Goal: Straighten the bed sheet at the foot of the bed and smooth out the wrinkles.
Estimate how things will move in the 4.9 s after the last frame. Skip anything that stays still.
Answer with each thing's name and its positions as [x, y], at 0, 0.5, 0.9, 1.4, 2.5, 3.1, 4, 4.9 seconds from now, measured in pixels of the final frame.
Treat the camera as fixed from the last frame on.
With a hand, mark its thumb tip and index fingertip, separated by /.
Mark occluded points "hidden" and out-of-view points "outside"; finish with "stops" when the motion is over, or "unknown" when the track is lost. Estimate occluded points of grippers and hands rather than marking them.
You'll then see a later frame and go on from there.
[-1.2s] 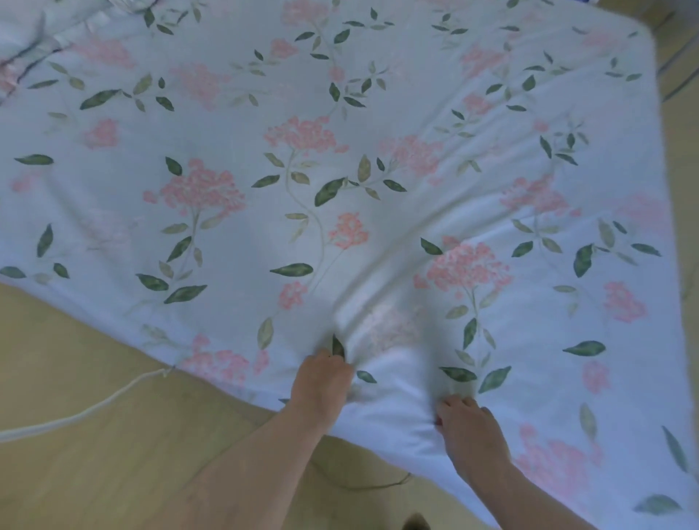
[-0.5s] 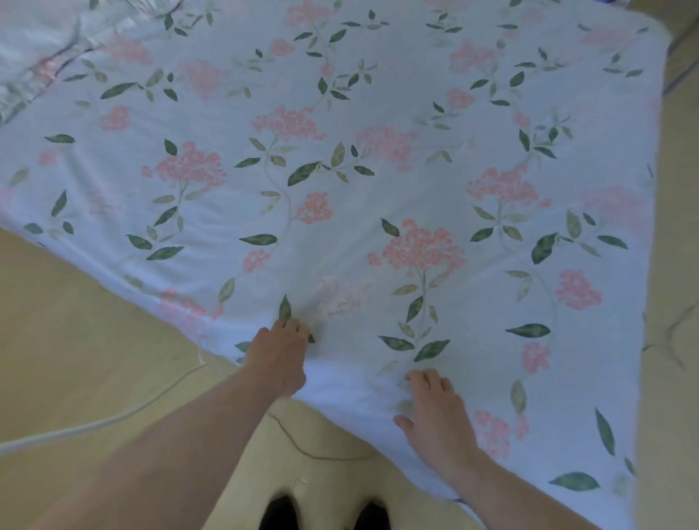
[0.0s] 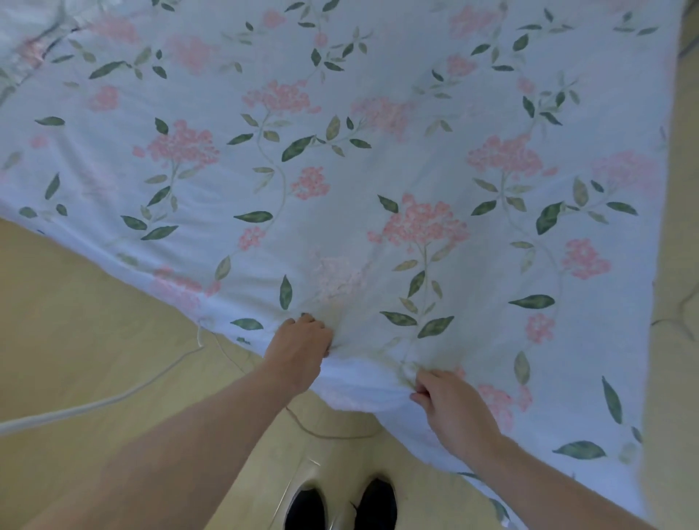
floral bed sheet: [296, 149] [297, 135] [330, 141] [401, 149] [411, 190] [428, 202] [416, 178] [328, 113]
left hand: [320, 341]/[323, 346] [319, 347]/[328, 343] [443, 399]/[443, 379] [454, 398]/[471, 390] [459, 443]/[474, 422] [489, 461]/[492, 474] [514, 506]/[493, 491] [190, 377]/[180, 388]
right hand: [414, 386]/[427, 398] [427, 402]/[425, 407] [556, 473]/[556, 434] [612, 521]/[607, 476] [674, 518]/outside outside outside/[621, 507] [409, 393]/[392, 347]

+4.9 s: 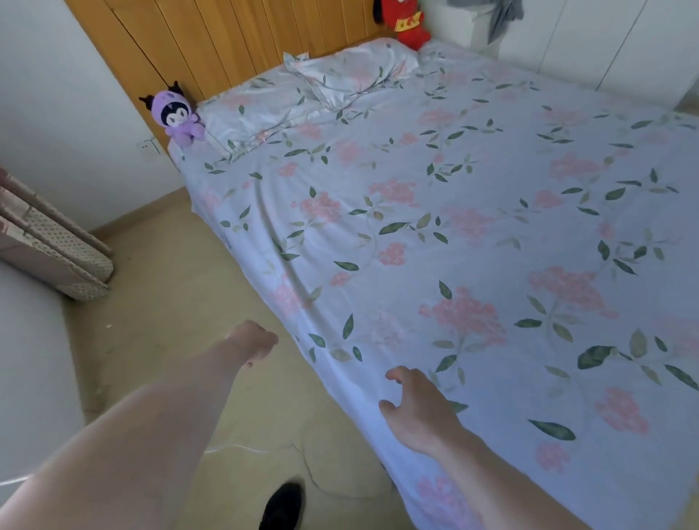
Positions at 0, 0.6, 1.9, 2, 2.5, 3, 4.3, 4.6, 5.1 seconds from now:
floral bed sheet: [393, 227] [368, 225] [359, 221] [358, 221] [360, 218] [362, 211] [317, 200] [328, 196] [360, 212]
left hand: [274, 341]/[267, 346] [265, 271]/[265, 281] [240, 243]/[240, 246] [238, 238]/[236, 245] [226, 239]/[224, 245] [216, 210]/[214, 219] [209, 190]/[204, 197] [206, 190]/[199, 187] [242, 219]/[226, 210]
right hand: [386, 395]/[389, 369] [301, 310]/[310, 304] [281, 283]/[288, 287] [281, 285]/[286, 287] [272, 283]/[280, 283] [252, 239]/[262, 237] [245, 238]/[243, 239] [240, 241]/[240, 239] [278, 277]/[308, 277]

